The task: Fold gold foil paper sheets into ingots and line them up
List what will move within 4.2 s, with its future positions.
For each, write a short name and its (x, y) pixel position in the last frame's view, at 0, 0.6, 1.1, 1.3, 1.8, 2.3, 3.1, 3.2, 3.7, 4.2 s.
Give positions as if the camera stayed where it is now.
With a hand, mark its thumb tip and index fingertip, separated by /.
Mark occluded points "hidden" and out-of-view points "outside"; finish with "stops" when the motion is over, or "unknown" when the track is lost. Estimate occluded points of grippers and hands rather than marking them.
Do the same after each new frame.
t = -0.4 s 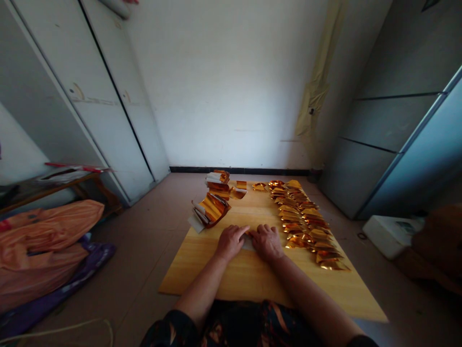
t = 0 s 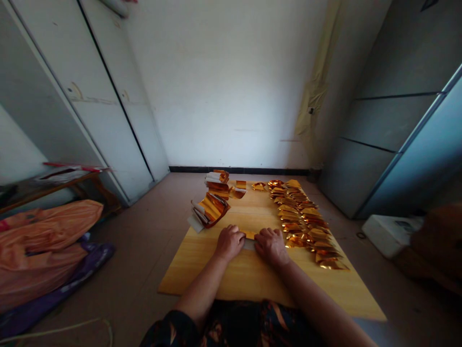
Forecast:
left hand: (243, 237)/(243, 241) (247, 243)/(245, 242) (248, 247)/(247, 245) (251, 250)/(247, 246) (248, 246)/(247, 249) (247, 247)/(247, 249) (246, 244)/(246, 247) (247, 244)/(247, 247) (246, 248)/(253, 247) (244, 252)/(250, 250)
right hand: (256, 242)/(257, 241) (259, 252)/(258, 247) (259, 247)/(258, 248) (258, 245)/(257, 249) (260, 246)/(257, 248) (260, 245)/(257, 247) (259, 240)/(254, 242) stops

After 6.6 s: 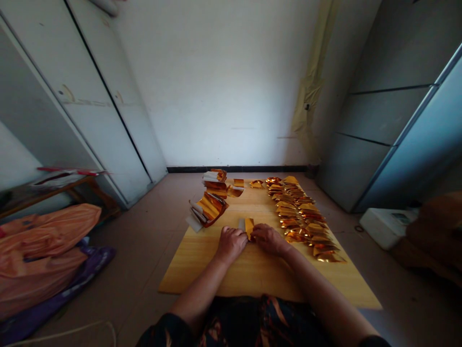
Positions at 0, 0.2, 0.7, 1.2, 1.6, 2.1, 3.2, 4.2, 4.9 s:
left hand: (247, 238)/(247, 241) (246, 237)/(247, 240) (241, 244)/(248, 240) (240, 245)/(248, 244) (239, 247)/(246, 241) (242, 250)/(248, 243) (243, 249)/(247, 245) (245, 249)/(247, 245) (241, 236)/(242, 236)
right hand: (259, 239)/(250, 240) (258, 238)/(250, 238) (252, 239)/(249, 240) (249, 234)/(250, 235) (247, 233)/(249, 234) (250, 234)/(251, 233) (251, 237)/(251, 232) (254, 231)/(252, 229) (252, 231)/(250, 234)

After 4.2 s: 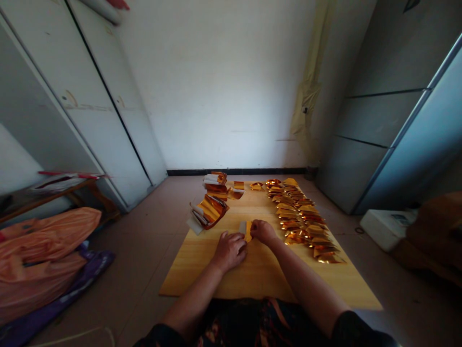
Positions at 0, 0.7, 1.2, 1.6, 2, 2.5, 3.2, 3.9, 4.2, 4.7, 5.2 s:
left hand: (245, 251)/(247, 247) (242, 238)/(243, 238) (237, 234)/(236, 236) (237, 234)/(238, 239) (241, 241)/(240, 241) (239, 237)/(239, 241) (240, 238)/(240, 241) (239, 237)/(240, 241) (237, 243)/(242, 243) (234, 243)/(240, 244) (235, 243)/(244, 238)
right hand: (255, 233)/(252, 231) (253, 233)/(251, 236) (248, 241)/(247, 245) (248, 241)/(250, 243) (248, 240)/(249, 243) (250, 239)/(251, 242) (250, 238)/(250, 241) (251, 239)/(249, 239) (250, 236)/(249, 238) (248, 230)/(247, 231) (248, 230)/(247, 231)

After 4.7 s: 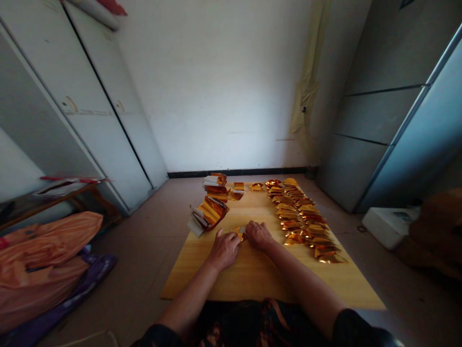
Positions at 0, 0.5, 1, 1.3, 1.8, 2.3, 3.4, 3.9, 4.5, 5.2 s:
left hand: (235, 245)/(240, 245) (236, 245)/(244, 239) (238, 246)/(244, 242) (238, 246)/(243, 242) (238, 247)/(243, 242) (238, 246)/(244, 241) (239, 237)/(239, 239) (235, 237)/(239, 233) (236, 239)/(239, 231) (237, 240)/(237, 237)
right hand: (248, 232)/(247, 232) (248, 231)/(247, 232) (253, 231)/(250, 231) (250, 234)/(249, 231) (245, 234)/(243, 233) (246, 232)/(244, 232) (250, 238)/(247, 241) (247, 248)/(244, 244) (243, 240)/(244, 242) (244, 239)/(241, 242)

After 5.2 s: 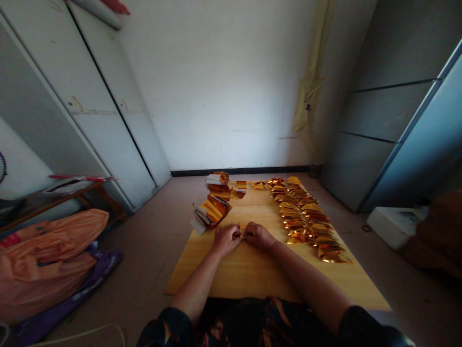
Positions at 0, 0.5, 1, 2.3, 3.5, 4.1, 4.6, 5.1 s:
left hand: (239, 238)/(240, 235) (238, 238)/(240, 235) (239, 237)/(239, 236) (239, 238)/(245, 234) (240, 235)/(245, 231) (242, 231)/(247, 225) (244, 233)/(246, 224) (243, 229)/(245, 232)
right hand: (246, 237)/(244, 240) (244, 234)/(244, 234) (243, 235)/(244, 234) (250, 237)/(248, 238) (251, 237)/(251, 236) (250, 233)/(253, 230) (248, 230)/(251, 229) (253, 228)/(253, 230)

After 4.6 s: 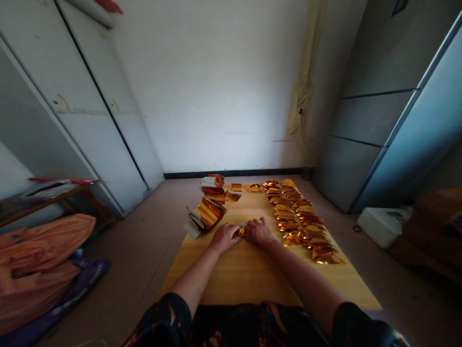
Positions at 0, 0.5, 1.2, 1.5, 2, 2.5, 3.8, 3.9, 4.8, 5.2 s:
left hand: (239, 236)/(242, 227) (238, 232)/(241, 235) (236, 226)/(241, 219) (236, 225)/(238, 218) (234, 226)/(239, 224) stops
right hand: (244, 234)/(247, 232) (248, 231)/(248, 233) (251, 223)/(249, 225) stops

